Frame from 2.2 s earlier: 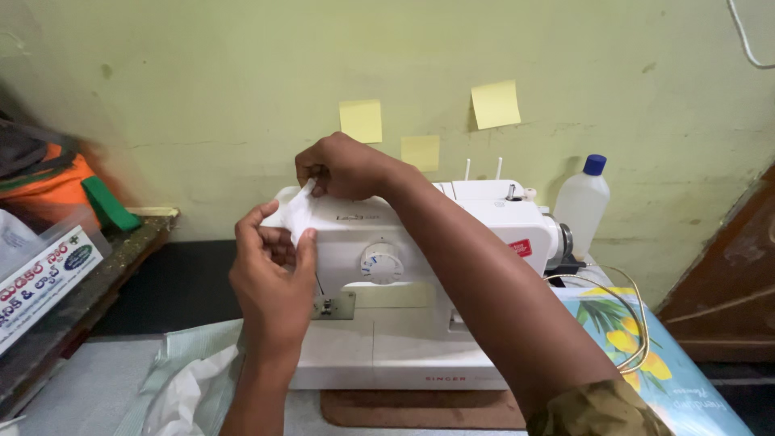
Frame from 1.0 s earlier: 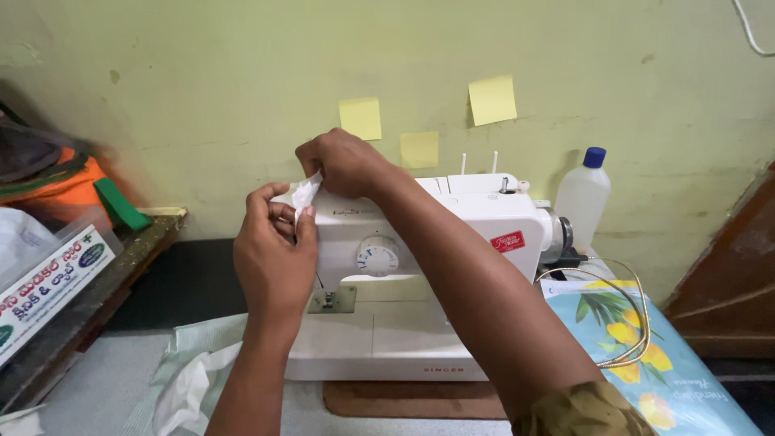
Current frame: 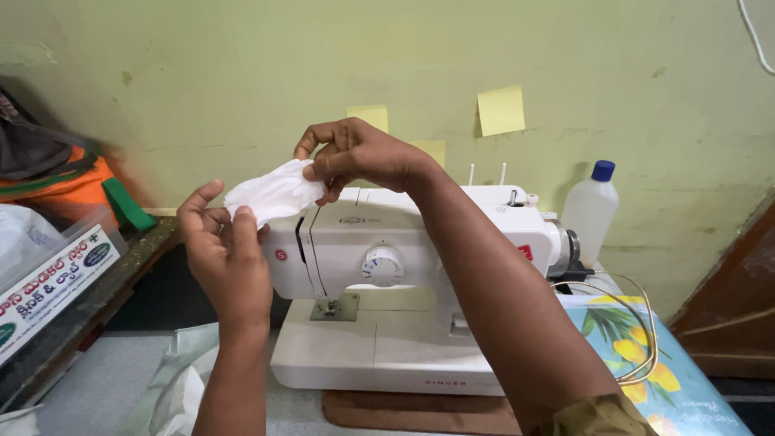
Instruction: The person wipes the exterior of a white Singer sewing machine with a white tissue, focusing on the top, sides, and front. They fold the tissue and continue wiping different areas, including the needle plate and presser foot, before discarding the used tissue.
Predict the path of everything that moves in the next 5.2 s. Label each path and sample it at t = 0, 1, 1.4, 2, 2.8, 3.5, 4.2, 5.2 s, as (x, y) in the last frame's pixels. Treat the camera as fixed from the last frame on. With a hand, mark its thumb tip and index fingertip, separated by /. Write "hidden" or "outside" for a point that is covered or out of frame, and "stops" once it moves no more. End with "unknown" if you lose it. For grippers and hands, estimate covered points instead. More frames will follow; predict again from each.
folded white tissue: (275, 193) (265, 196) (280, 223) (286, 231) (302, 249) (298, 252) (291, 251) (269, 237)
left hand: (245, 211)/(221, 186) (282, 236)/(256, 203) (291, 250)/(265, 237) (297, 263)/(224, 231) (313, 273)/(263, 244) (314, 275)/(259, 243) (315, 276)/(264, 251) (249, 250)/(248, 243)
right hand: (307, 172)/(301, 166) (308, 200)/(287, 178) (306, 215)/(284, 194) (307, 205)/(299, 203) (317, 216)/(294, 211) (312, 220)/(294, 213) (309, 207)/(292, 206) (296, 211)/(308, 184)

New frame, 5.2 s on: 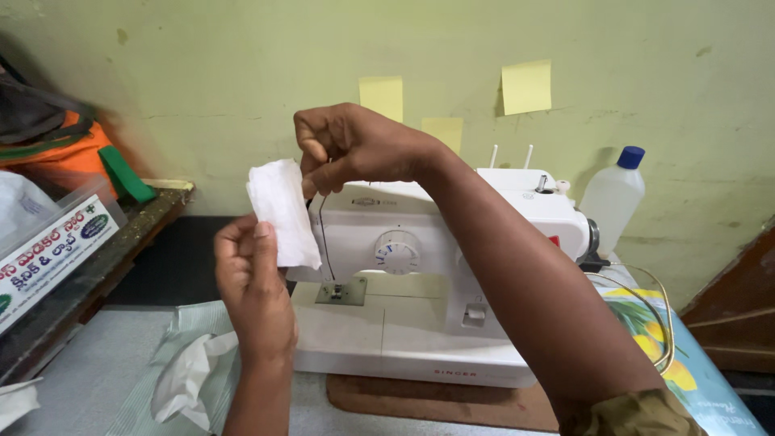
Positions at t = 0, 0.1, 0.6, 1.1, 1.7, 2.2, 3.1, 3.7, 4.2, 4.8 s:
folded white tissue: (282, 213) (286, 218) (310, 228) (285, 189) (290, 202) (286, 205) (287, 214) (279, 205) (280, 206) (287, 218)
left hand: (261, 227)/(259, 218) (277, 224)/(253, 213) (304, 230)/(307, 223) (246, 205)/(208, 175) (310, 219)/(292, 180) (293, 192)/(283, 184) (309, 213)/(298, 206) (301, 201)/(289, 199) (320, 210)/(284, 181) (311, 217)/(266, 170)
right hand: (312, 187)/(325, 158) (306, 201)/(314, 173) (294, 179)/(303, 161) (306, 189)/(308, 170) (315, 213)/(299, 184) (303, 200)/(317, 187) (295, 145)/(316, 160) (296, 173)/(311, 175) (318, 206)/(318, 198) (325, 202)/(314, 196)

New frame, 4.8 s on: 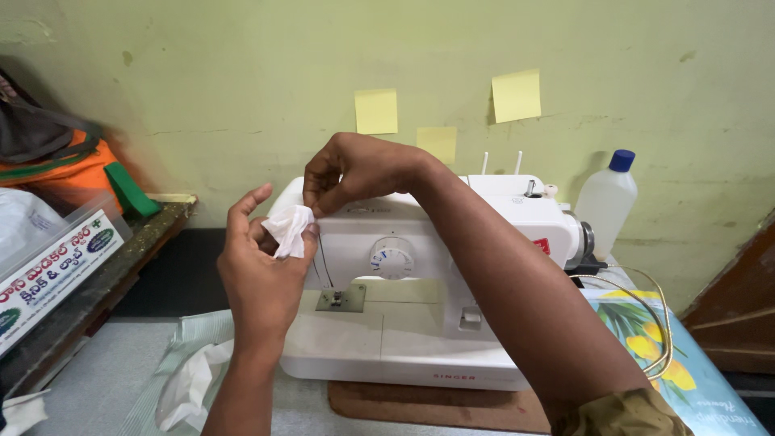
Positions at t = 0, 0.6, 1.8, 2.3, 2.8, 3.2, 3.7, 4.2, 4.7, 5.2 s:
folded white tissue: (288, 229) (282, 230) (287, 222) (293, 223) (299, 222) (303, 238) (312, 261) (309, 269) (307, 270) (296, 239)
left hand: (312, 227)/(268, 184) (309, 229)/(283, 203) (312, 228)/(294, 207) (317, 231)/(308, 223) (321, 235)/(311, 230) (323, 248)/(314, 244) (332, 271)/(319, 254) (327, 274)/(308, 260) (325, 264)/(311, 265) (319, 239)/(306, 248)
right hand: (325, 213)/(315, 207) (313, 224)/(312, 217) (297, 207)/(295, 199) (306, 205)/(307, 196) (314, 200)/(310, 195) (317, 220)/(310, 208) (322, 215)/(314, 212) (347, 245)/(302, 229) (321, 245)/(311, 239) (312, 215)/(299, 201)

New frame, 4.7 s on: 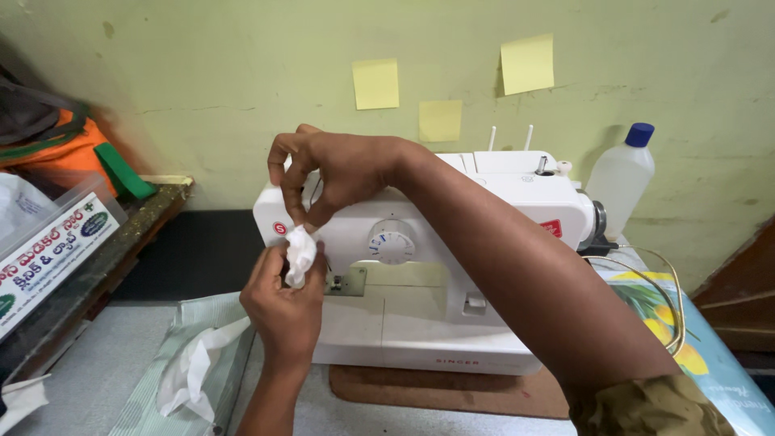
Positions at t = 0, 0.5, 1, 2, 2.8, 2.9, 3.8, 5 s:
folded white tissue: (299, 254) (286, 222) (288, 223) (273, 202) (281, 195) (283, 195) (289, 222) (317, 260)
left hand: (319, 247)/(303, 248) (311, 222)/(297, 231) (314, 224)/(301, 231) (297, 207)/(291, 197) (308, 210)/(299, 200) (308, 210)/(297, 201) (314, 224)/(305, 231) (317, 263)/(310, 260)
right hand: (314, 228)/(302, 222) (303, 196)/(289, 181) (304, 196)/(292, 183) (307, 199)/(294, 185) (307, 186)/(300, 174) (308, 180)/(305, 176) (310, 202)/(295, 193) (281, 181)/(261, 172)

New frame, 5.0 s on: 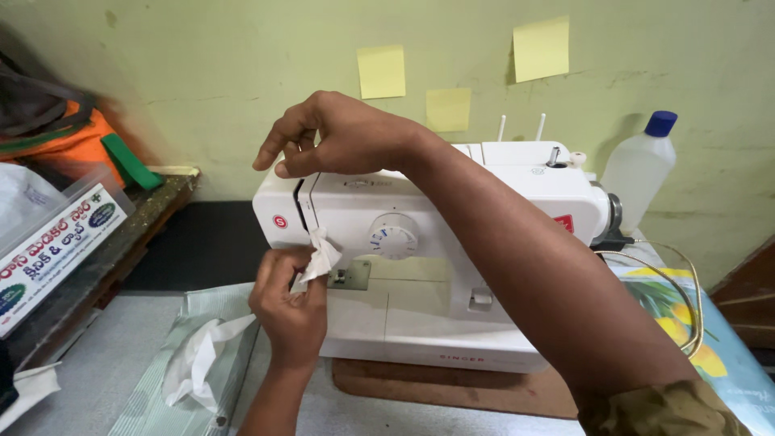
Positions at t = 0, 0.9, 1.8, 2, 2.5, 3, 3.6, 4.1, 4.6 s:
folded white tissue: (320, 257) (306, 304) (250, 185) (257, 175) (298, 234) (283, 247) stops
left hand: (320, 261)/(313, 258) (322, 305)/(324, 303) (266, 190)/(242, 183) (271, 184)/(254, 164) (300, 233)/(289, 227) (294, 244)/(284, 235) (305, 244)/(278, 231) (307, 245)/(299, 248) (314, 247)/(304, 250)
right hand: (281, 177)/(262, 167) (278, 168)/(264, 160) (266, 168)/(250, 150) (275, 164)/(271, 144) (274, 156)/(275, 140) (274, 161)/(278, 150) (305, 225)/(286, 213) (303, 223)/(286, 217) (300, 224)/(285, 219)

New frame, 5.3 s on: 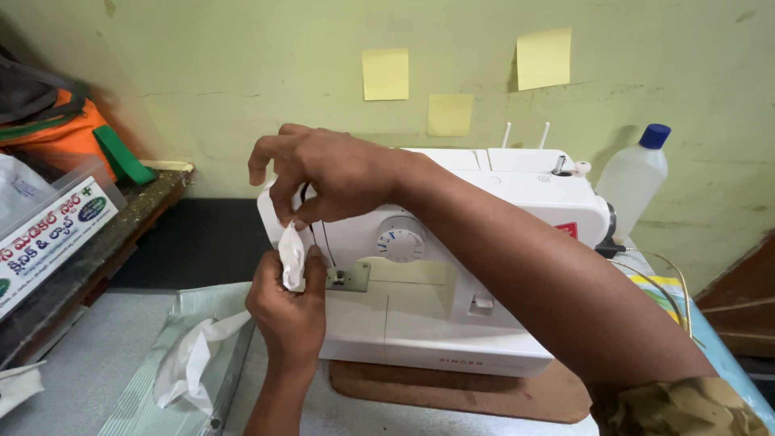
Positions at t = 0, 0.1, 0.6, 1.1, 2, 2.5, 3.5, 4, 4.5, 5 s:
folded white tissue: (292, 257) (290, 252) (289, 246) (290, 244) (274, 273) (335, 301) (329, 279) (330, 275) (325, 269) (321, 272)
left hand: (317, 252)/(305, 263) (316, 252)/(304, 255) (315, 252)/(299, 243) (305, 251)/(292, 242) (270, 294)/(255, 295) (319, 312)/(321, 301) (317, 279)/(305, 267) (318, 275)/(306, 270) (314, 264)/(305, 256) (311, 246)/(304, 239)
right hand: (304, 222)/(295, 224) (301, 222)/(294, 223) (308, 225)/(297, 223) (309, 229)/(299, 221) (309, 308)/(292, 294) (334, 332)/(347, 315) (334, 284)/(337, 294) (331, 283)/(334, 288) (325, 278)/(321, 277) (319, 282)/(316, 285)

